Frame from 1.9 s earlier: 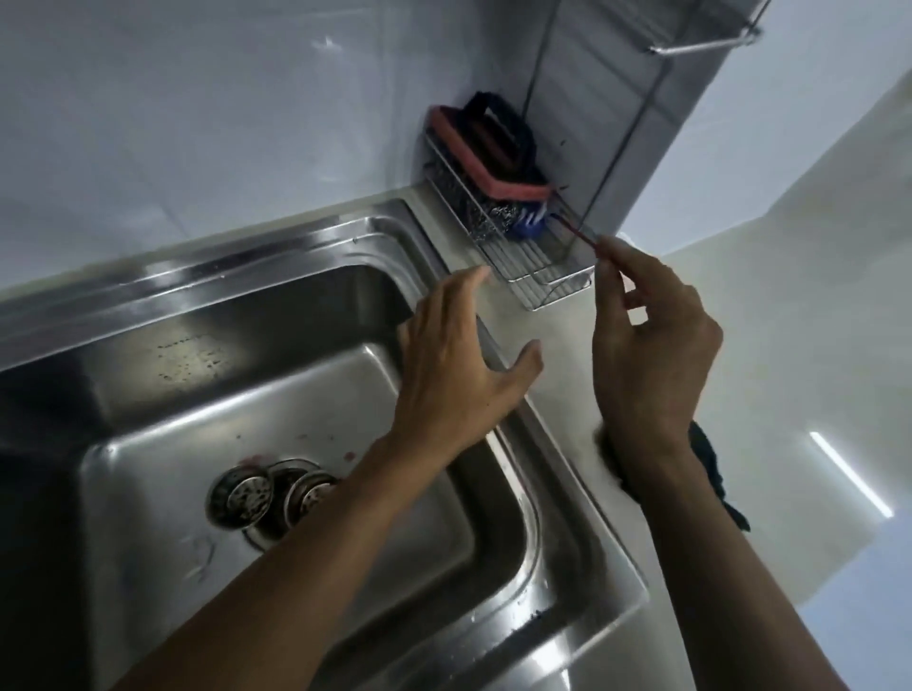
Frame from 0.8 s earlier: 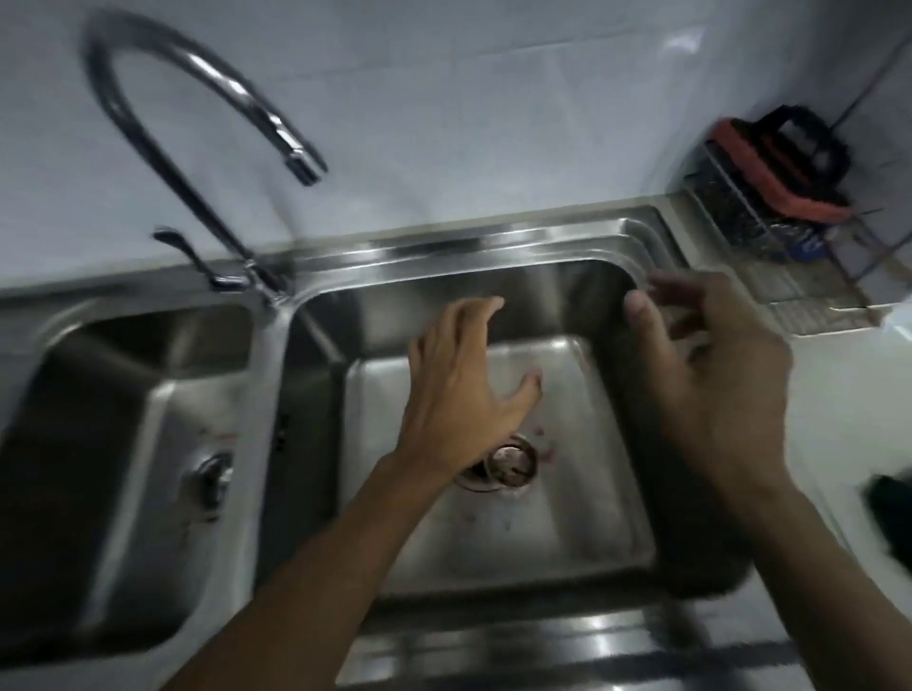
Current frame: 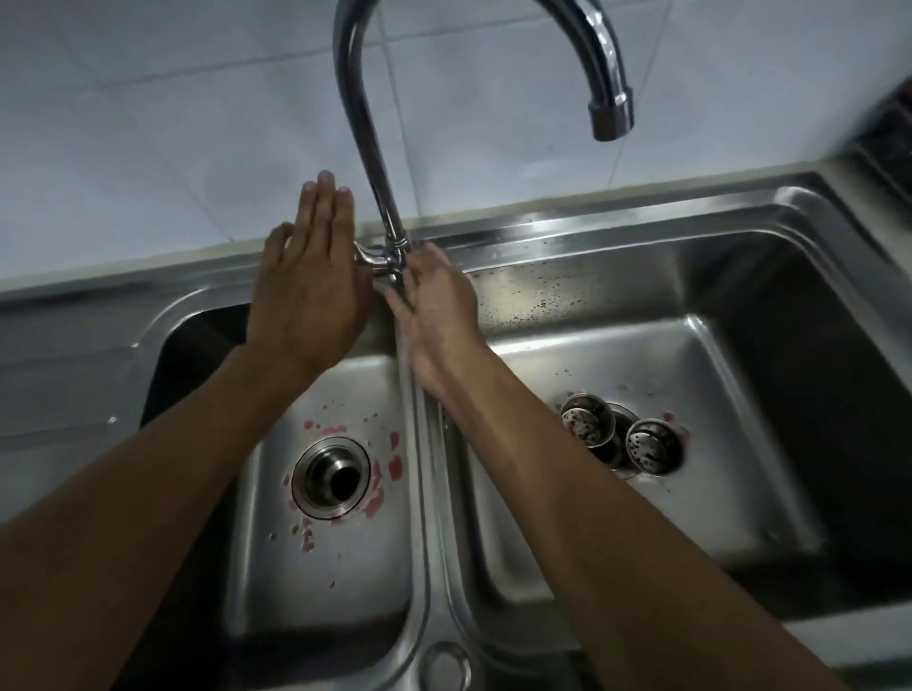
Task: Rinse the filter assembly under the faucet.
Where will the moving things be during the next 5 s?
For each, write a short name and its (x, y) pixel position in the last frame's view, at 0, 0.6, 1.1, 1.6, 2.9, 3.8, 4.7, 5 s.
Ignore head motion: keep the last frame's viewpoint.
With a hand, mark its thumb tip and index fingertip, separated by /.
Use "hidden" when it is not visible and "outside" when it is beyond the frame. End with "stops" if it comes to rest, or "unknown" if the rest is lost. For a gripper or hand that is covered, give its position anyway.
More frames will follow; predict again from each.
metal strainer cup: (586, 422) (586, 422) (591, 398) (608, 379) (634, 392) (624, 375) (587, 398) (645, 402)
metal strainer cup: (654, 446) (656, 445) (665, 444) (678, 443) stops
chrome faucet lever: (362, 251) (338, 223) stops
left hand: (368, 261)/(336, 186) (473, 369)/(445, 310) (502, 393)/(472, 345) (502, 397)/(468, 350) stops
right hand: (409, 267)/(391, 246) (652, 428)/(674, 399) (571, 424)/(609, 384) (579, 408)/(618, 365) (596, 413)/(632, 389) (598, 404)/(611, 356) (548, 444)/(557, 375) (588, 427)/(608, 415)

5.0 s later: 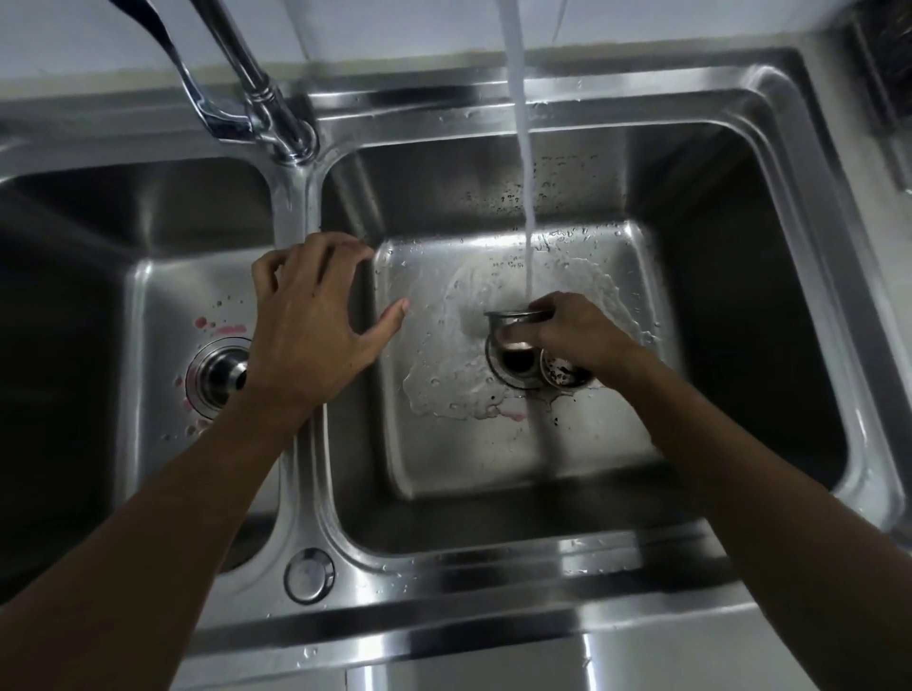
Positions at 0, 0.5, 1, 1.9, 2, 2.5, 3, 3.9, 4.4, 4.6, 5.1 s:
metal strainer cup: (517, 326) (553, 292) (567, 306) (585, 285) (583, 268) stops
metal strainer cup: (566, 370) (566, 370) (566, 370) (566, 370) (566, 370) (559, 352) (537, 311) (538, 311) (531, 310) (531, 311) (535, 348)
right hand: (497, 340)/(521, 328) (513, 322)/(551, 271) (532, 339)/(559, 266) (527, 323)/(566, 255) (543, 324)/(585, 256) (530, 380)/(566, 322) (517, 339)/(548, 277) (516, 342)/(547, 279) (513, 335)/(543, 277) (513, 338)/(541, 280) (517, 314)/(531, 342)

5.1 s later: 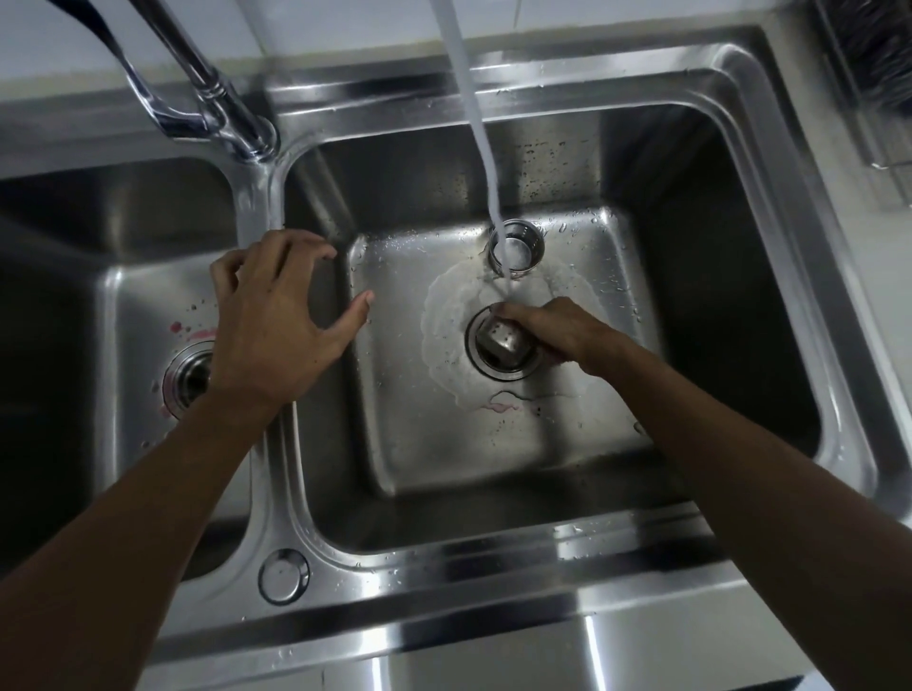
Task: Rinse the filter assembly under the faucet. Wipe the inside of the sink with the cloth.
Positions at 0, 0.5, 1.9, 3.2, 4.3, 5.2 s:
metal strainer cup: (506, 338) (518, 328) (548, 325) hidden (604, 251) (609, 257)
chrome faucet lever: (121, 60) (121, 60) (100, 43) (121, 69) stops
left hand: (365, 293)/(327, 256) (363, 292)/(327, 256) (67, 31)/outside (413, 271)/(373, 194) (556, 295)/(548, 239) (667, 375)/(641, 302)
right hand: (492, 304)/(509, 332) (514, 303)/(511, 344) (198, 135)/(181, 91) (519, 225)/(521, 202) (579, 275)/(611, 211) (712, 330)/(753, 260)

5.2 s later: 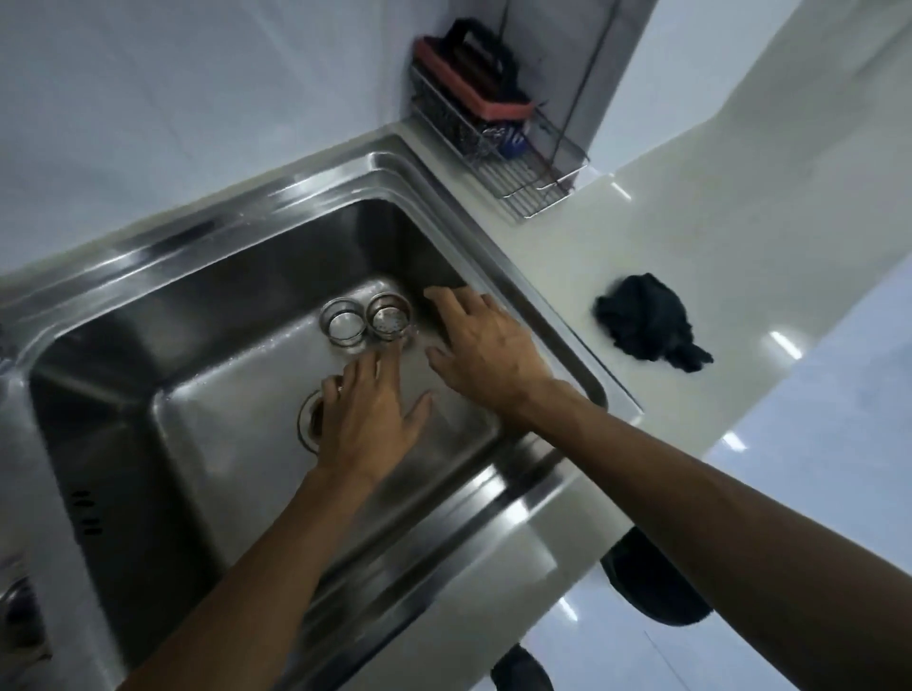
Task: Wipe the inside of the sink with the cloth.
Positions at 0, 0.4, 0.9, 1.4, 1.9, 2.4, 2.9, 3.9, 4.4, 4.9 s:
dark cloth: (648, 321) (601, 318) (594, 304) (409, 369) (412, 460) (208, 413) (232, 418) (265, 486) (355, 405) (295, 579)
left hand: (428, 393)/(391, 347) (606, 376)/(563, 314) (578, 410)/(526, 353) (269, 506)/(208, 462) (198, 516)/(147, 478) (200, 512)/(149, 463) (202, 514)/(150, 469) (203, 515)/(151, 475) (201, 512)/(145, 476) (197, 509)/(141, 475)
right hand: (429, 349)/(433, 291) (608, 331)/(620, 276) (617, 355)/(613, 298) (413, 401)/(392, 365) (399, 479)/(374, 459) (202, 452)/(180, 409) (248, 443)/(215, 410) (279, 500)/(248, 476) (366, 422)/(335, 399) (309, 565)/(268, 595)

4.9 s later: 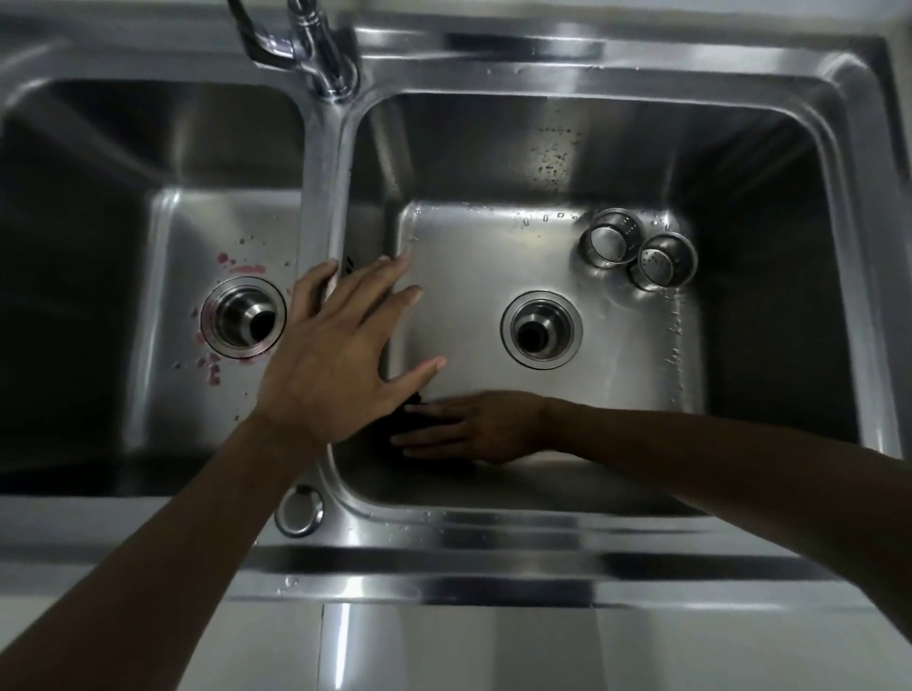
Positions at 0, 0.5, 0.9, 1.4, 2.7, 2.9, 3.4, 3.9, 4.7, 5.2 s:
dark cloth: (413, 432) (407, 260) (497, 227) (429, 84) (804, 516) (695, 529) (292, 488) (307, 222) (148, 385) (293, 279)
left hand: (433, 346)/(403, 281) (435, 351)/(408, 285) (433, 352)/(407, 292) (434, 354)/(408, 289) (436, 368)/(400, 279) (432, 402)/(399, 307) (214, 447)/(199, 363) (161, 378)/(126, 297) outside outside
right hand: (452, 442)/(410, 442) (404, 318)/(389, 280) (503, 261)/(499, 197) (467, 142)/(442, 25) (885, 631)/(843, 515) (751, 640)/(741, 540) (315, 526)/(305, 457) (317, 255)/(311, 185) (136, 436)/(139, 372) (273, 304)/(297, 248)

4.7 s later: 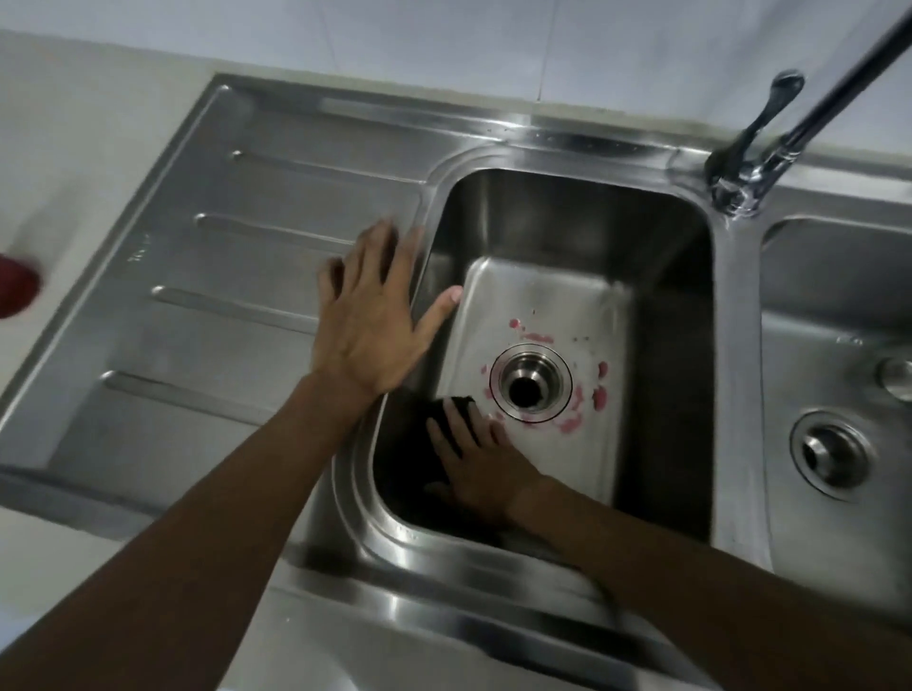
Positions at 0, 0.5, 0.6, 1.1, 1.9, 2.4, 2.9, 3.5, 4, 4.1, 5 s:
dark cloth: (445, 430) (591, 355) (576, 398) (529, 328) (577, 375) (534, 317) (475, 335) (580, 138) (471, 155) (521, 163) (473, 349)
right hand: (431, 479)/(435, 415) (567, 374)/(598, 327) (555, 418)/(583, 367) (522, 348)/(539, 299) (558, 403)/(576, 346) (526, 339)/(542, 289) (470, 359)/(467, 305) (586, 160)/(602, 99) (489, 194)/(479, 132) (536, 212)/(531, 148) (484, 379)/(474, 337)

